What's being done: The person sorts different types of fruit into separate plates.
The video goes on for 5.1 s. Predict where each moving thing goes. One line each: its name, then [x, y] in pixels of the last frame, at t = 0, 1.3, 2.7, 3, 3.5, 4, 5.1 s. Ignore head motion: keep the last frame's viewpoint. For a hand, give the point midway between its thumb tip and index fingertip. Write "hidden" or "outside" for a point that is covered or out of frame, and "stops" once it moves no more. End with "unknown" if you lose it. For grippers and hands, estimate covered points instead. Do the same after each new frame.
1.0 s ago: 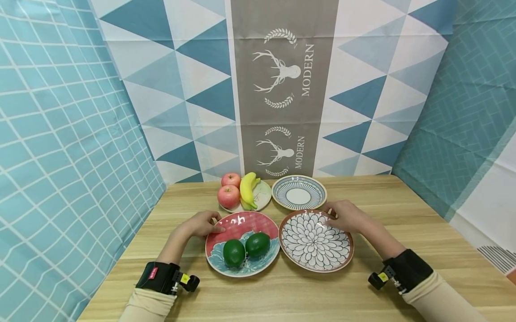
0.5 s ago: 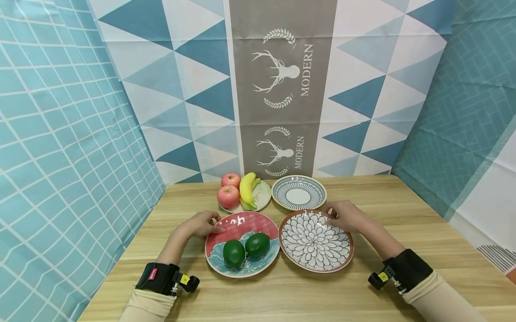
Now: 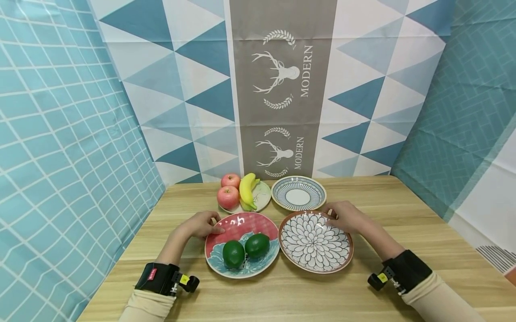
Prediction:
left hand: [216, 231] [220, 179] [242, 185] [244, 187] [245, 187] stops

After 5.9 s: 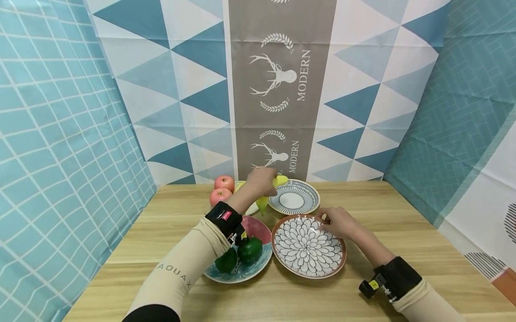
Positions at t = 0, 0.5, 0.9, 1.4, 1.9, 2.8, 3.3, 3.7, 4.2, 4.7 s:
yellow banana: [268, 191] [285, 203] [292, 219] [292, 227] [294, 231] stops
left hand: [270, 185] [291, 199] [298, 214] [298, 222] [298, 227] [296, 232] [296, 232] [293, 221] [276, 201] [258, 186]

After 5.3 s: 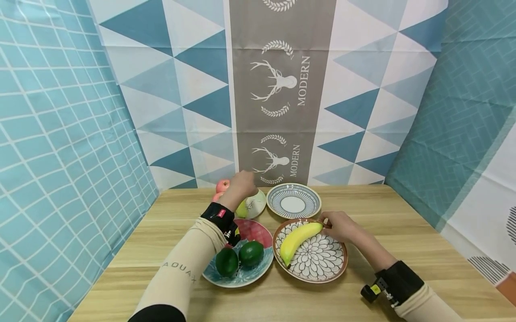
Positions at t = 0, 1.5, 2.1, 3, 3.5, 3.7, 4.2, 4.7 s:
yellow banana: [241, 204] [243, 198] [244, 198] [245, 197] [246, 197] stops

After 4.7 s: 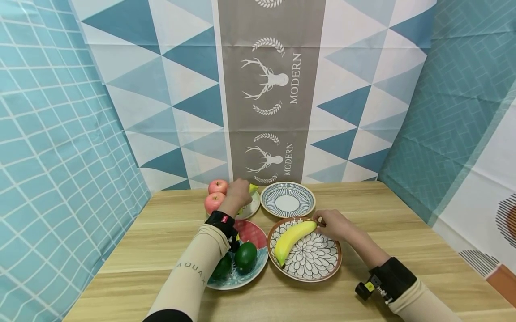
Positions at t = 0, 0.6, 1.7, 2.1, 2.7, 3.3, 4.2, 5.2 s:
yellow banana: [242, 196] [249, 192] [273, 189] [283, 192] [290, 208] [293, 229] [299, 244] [305, 248]
left hand: [242, 195] [247, 191] [274, 187] [284, 191] [294, 208] [295, 226] [299, 244] [304, 248]

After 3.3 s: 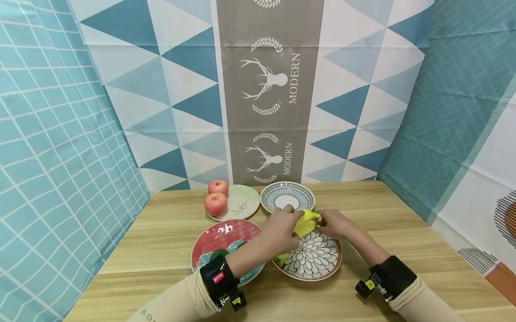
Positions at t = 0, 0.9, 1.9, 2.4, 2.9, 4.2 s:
yellow banana: [293, 228] [299, 244] [305, 247] [305, 249] stops
left hand: [295, 225] [299, 244] [304, 248] [307, 248] [310, 246] [297, 234]

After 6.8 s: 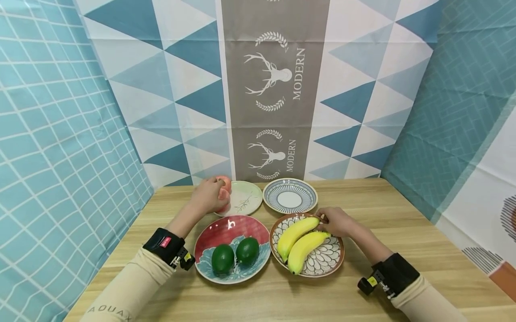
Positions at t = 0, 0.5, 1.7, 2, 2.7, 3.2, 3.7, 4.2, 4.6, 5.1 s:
right hand: [313, 227] [313, 227] [313, 227] [313, 226] [319, 213] [318, 191] [312, 184] [311, 186] [311, 189] [312, 193]

